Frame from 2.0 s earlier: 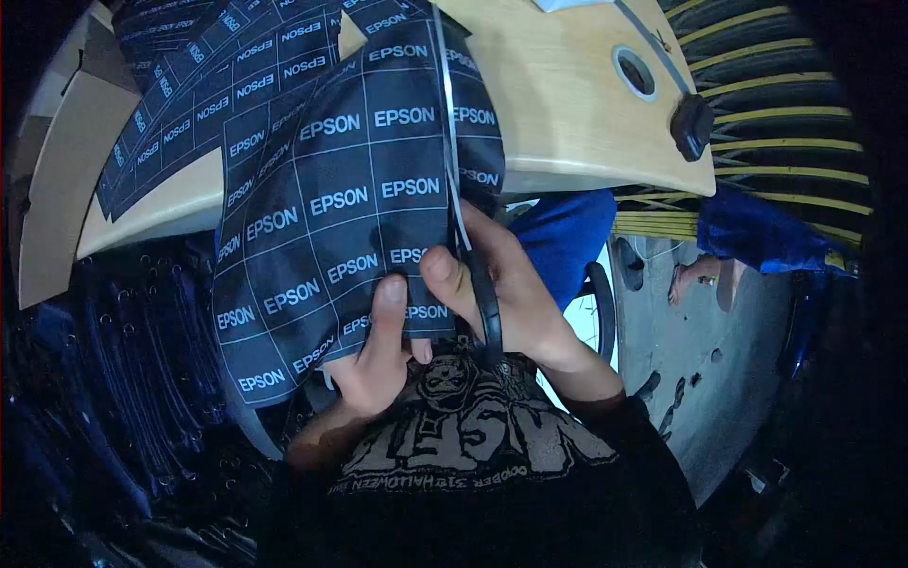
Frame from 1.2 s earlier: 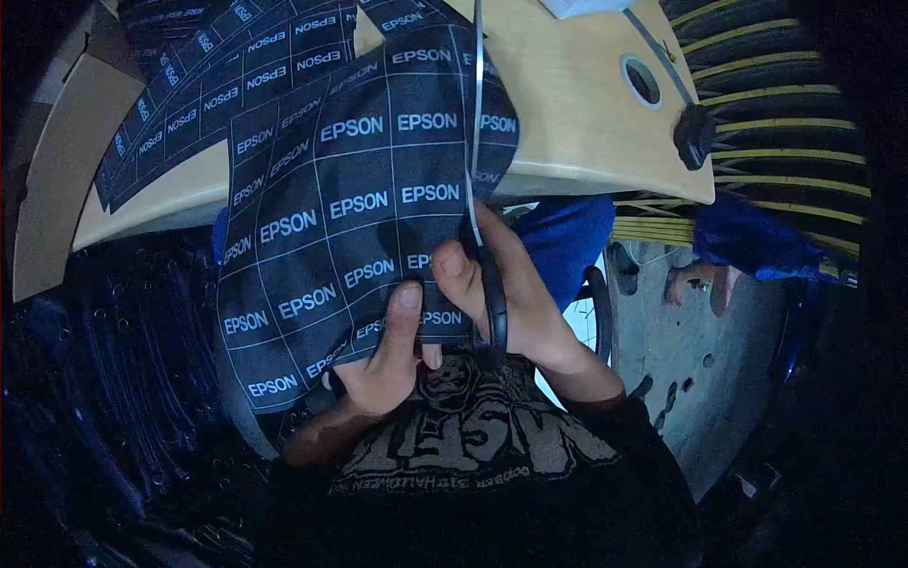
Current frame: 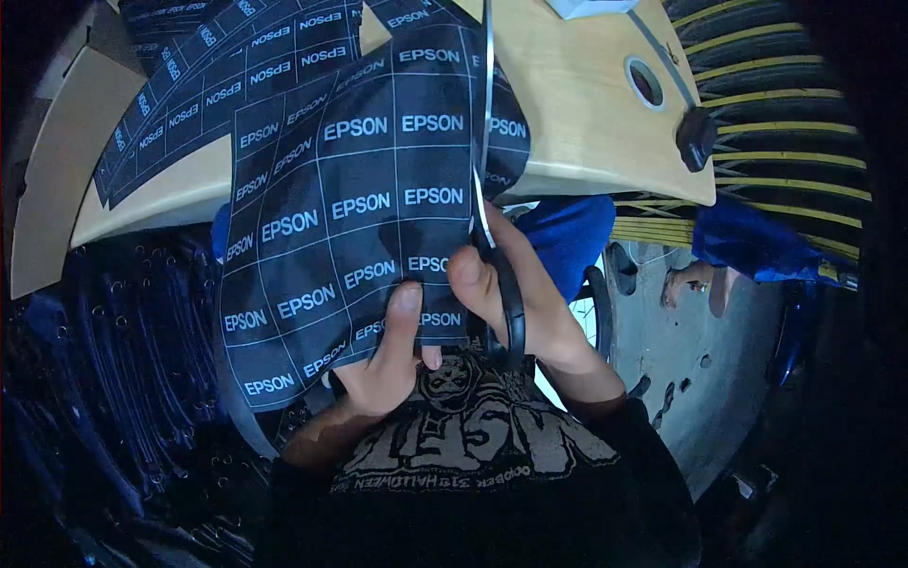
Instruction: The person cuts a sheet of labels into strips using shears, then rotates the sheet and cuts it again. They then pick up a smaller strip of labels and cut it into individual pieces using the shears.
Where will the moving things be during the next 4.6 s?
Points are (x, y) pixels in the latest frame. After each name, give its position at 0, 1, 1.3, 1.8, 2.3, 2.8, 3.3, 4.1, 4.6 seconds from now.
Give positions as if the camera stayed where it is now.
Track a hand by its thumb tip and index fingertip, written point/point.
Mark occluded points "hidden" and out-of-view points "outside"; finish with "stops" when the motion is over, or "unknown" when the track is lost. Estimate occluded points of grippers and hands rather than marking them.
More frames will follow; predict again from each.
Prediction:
black EPSON label sheet: (357, 210) (360, 209) (360, 207) (358, 210) (345, 220) (351, 220) (351, 223) (350, 237) (339, 228)
large black-handled shears: (482, 220) (486, 222) (485, 217) (479, 210) (465, 209) (474, 202) (476, 208) (469, 217) (464, 232)
left hand: (406, 289)/(410, 278) (406, 291)/(412, 278) (408, 292)/(415, 283) (408, 295)/(418, 288) (391, 295)/(406, 293) (397, 300)/(414, 300) (397, 301)/(406, 283) (393, 311)/(408, 307) (385, 307)/(388, 288)
right hand: (450, 263)/(426, 203) (456, 262)/(421, 208) (454, 256)/(424, 204) (447, 246)/(423, 203) (430, 244)/(412, 205) (438, 239)/(418, 197) (446, 241)/(418, 200) (434, 250)/(412, 205) (434, 273)/(409, 215)

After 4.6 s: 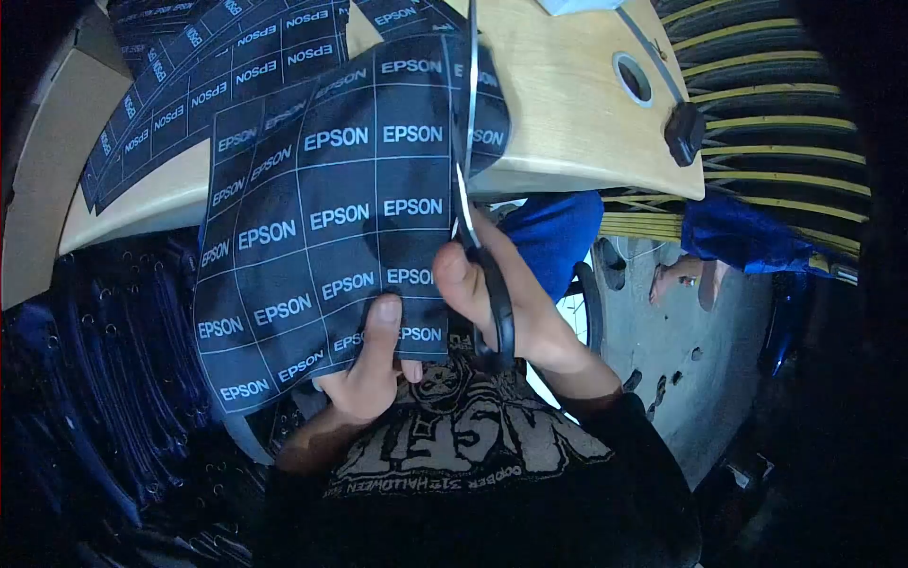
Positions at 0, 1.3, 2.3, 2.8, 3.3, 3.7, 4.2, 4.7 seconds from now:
black EPSON label sheet: (335, 220) (339, 224) (329, 233) (330, 236) (330, 238) (322, 231) (333, 245) (328, 246)
large black-handled shears: (468, 220) (467, 205) (446, 201) (442, 198) (445, 201) (441, 219) (455, 208) (449, 209)
left hand: (384, 301)/(387, 282) (387, 309)/(381, 280) (376, 312)/(372, 289) (374, 316)/(371, 293) (376, 319)/(375, 292) (368, 315)/(367, 288) (377, 325)/(376, 303) (374, 327)/(377, 309)
right hand: (443, 260)/(408, 205) (442, 233)/(402, 205) (417, 213)/(385, 195) (402, 210)/(383, 205) (411, 211)/(383, 196) (415, 244)/(385, 215) (420, 223)/(390, 209) (417, 218)/(384, 197)

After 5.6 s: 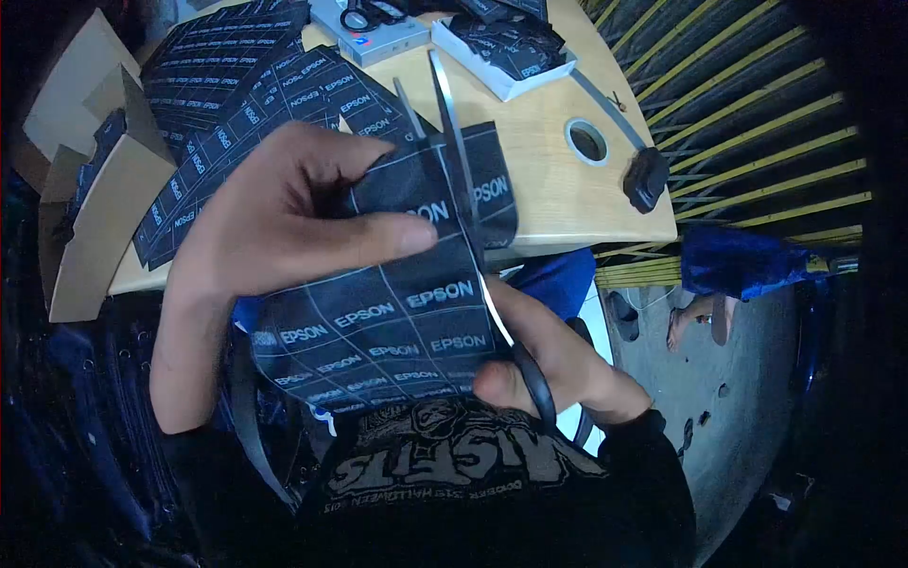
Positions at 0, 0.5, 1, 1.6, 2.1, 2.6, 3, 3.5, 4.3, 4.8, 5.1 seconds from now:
black EPSON label sheet: (393, 284) (431, 363) (421, 374) (423, 376) (420, 366) (415, 361) (408, 358) (398, 349) (385, 354) stops
large black-handled shears: (487, 284) (506, 348) (504, 357) (505, 355) (501, 345) (497, 340) (492, 337) (477, 322) (472, 337) (469, 334) (464, 335)
left hand: (429, 237)/(406, 233) (450, 337)/(420, 284) (444, 352)/(419, 284) (457, 351)/(423, 286) (436, 357)/(412, 280) (432, 353)/(425, 264) (430, 352)/(438, 255) (410, 327)/(403, 248) (396, 328)/(381, 254) (405, 320)/(386, 251) (396, 323)/(377, 254)
right hand: (470, 393)/(432, 286) (501, 500)/(454, 385) (493, 510)/(445, 374) (491, 508)/(436, 363) (486, 501)/(437, 364) (486, 501)/(431, 354) (476, 493)/(429, 357) (471, 484)/(423, 350) (465, 498)/(413, 373) (464, 495)/(409, 372) (458, 497)/(403, 364)

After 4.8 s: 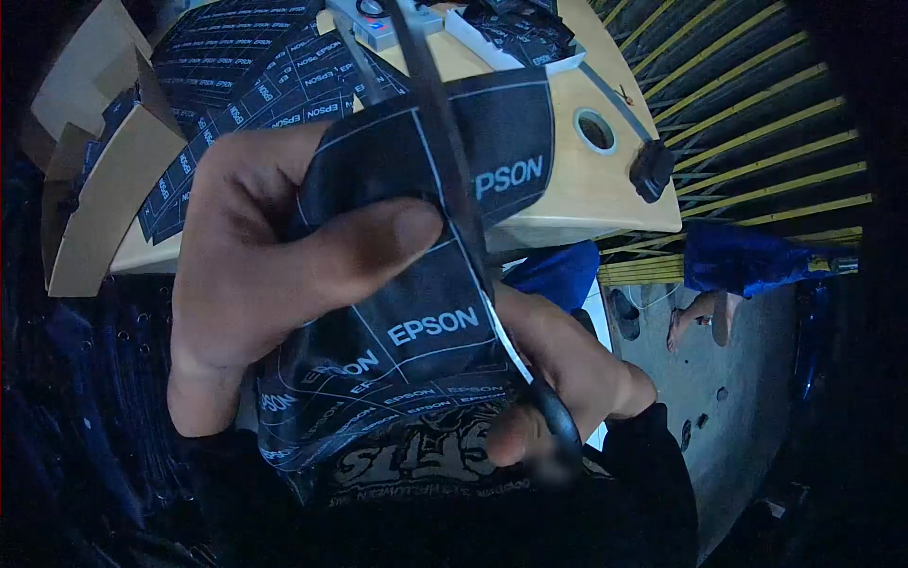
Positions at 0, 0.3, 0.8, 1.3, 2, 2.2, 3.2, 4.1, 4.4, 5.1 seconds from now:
black EPSON label sheet: (397, 300) (392, 302) (400, 297) (408, 291) (391, 293) (389, 299) (211, 219) (397, 260) (439, 281) (446, 307)
large black-handled shears: (484, 287) (479, 286) (478, 283) (489, 272) (478, 278) (476, 286) (545, 119) (505, 84) (475, 66) (486, 51)
right hand: (476, 464)/(420, 328) (470, 465)/(414, 318) (467, 458)/(416, 300) (480, 448)/(423, 295) (476, 456)/(416, 292) (463, 460)/(407, 299) (578, 167)/(560, 150) (574, 153)/(551, 51) (551, 179)/(550, 41) (577, 197)/(624, 31)

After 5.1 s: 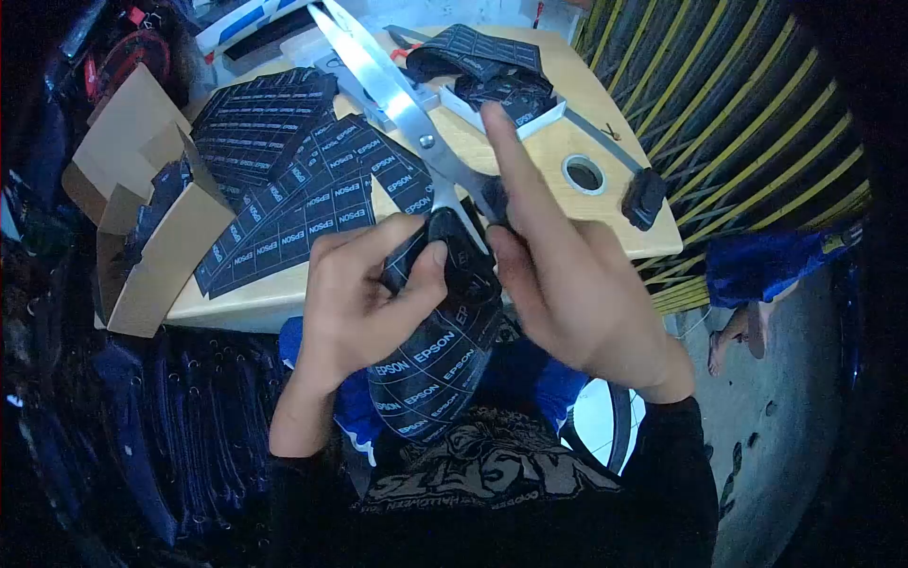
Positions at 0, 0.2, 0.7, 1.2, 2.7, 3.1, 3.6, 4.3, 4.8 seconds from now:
black EPSON label sheet: (433, 334) (413, 344) (418, 330) (405, 329) (397, 295) (315, 269) (296, 273) (304, 280) (307, 309)
large black-handled shears: (431, 148) (449, 161) (410, 134) (410, 123) (487, 163) (489, 326) (442, 293) (409, 288) (386, 284)
left hand: (434, 255)/(430, 238) (423, 260)/(419, 243) (412, 246)/(408, 226) (405, 231)/(401, 217) (401, 228)/(402, 211) (302, 210)/(310, 171) (286, 207)/(288, 153) (312, 214)/(298, 132) (339, 264)/(316, 162)
right hand: (517, 240)/(510, 108) (555, 216)/(554, 84) (519, 219)/(535, 81) (479, 242)/(497, 120) (511, 261)/(463, 185) (519, 402)/(493, 341) (478, 389)/(445, 318) (434, 385)/(406, 317) (397, 397)/(378, 314)

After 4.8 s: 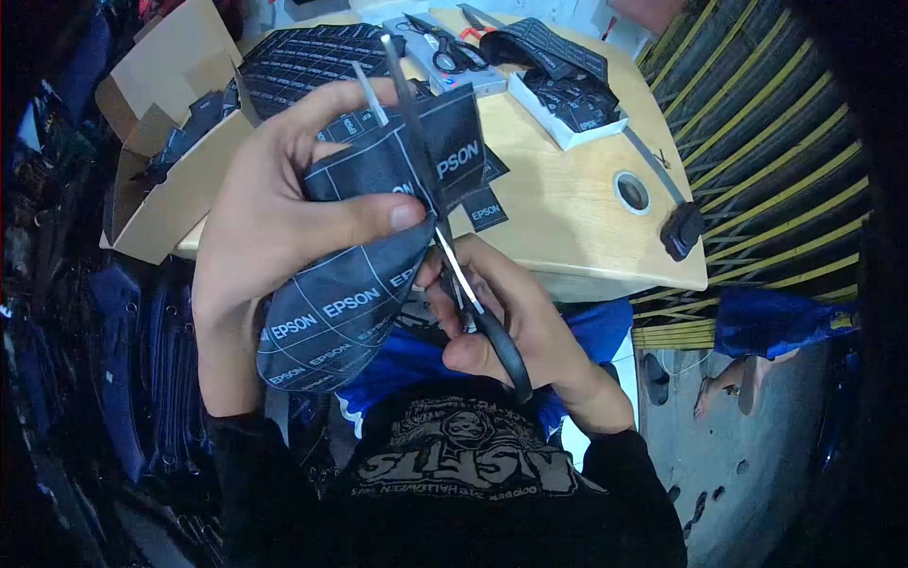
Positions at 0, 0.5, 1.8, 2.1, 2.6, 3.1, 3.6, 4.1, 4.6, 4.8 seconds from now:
black EPSON label sheet: (362, 256) (355, 258) (347, 262) (355, 242) (346, 247) (357, 233) (330, 192) (327, 171) stops
large black-handled shears: (447, 248) (448, 248) (435, 242) (446, 236) (440, 236) (442, 218) (415, 148) (406, 116) (397, 114) (398, 113)
left hand: (415, 212)/(403, 104) (418, 214)/(401, 77) (392, 218)/(393, 79) (390, 168)/(387, 125) (389, 172)/(389, 175) (402, 156)/(405, 158) (393, 100)/(396, 107) (384, 82)/(392, 90) (379, 81)/(384, 91) (377, 83)/(382, 94)
right hand: (439, 370)/(427, 279) (444, 378)/(430, 275) (415, 343)/(423, 272) (423, 338)/(431, 267) (417, 333)/(428, 267) (415, 295)/(426, 249) (387, 173)/(397, 181) (379, 131)/(395, 158) (375, 133)/(388, 156) (374, 129)/(387, 155)

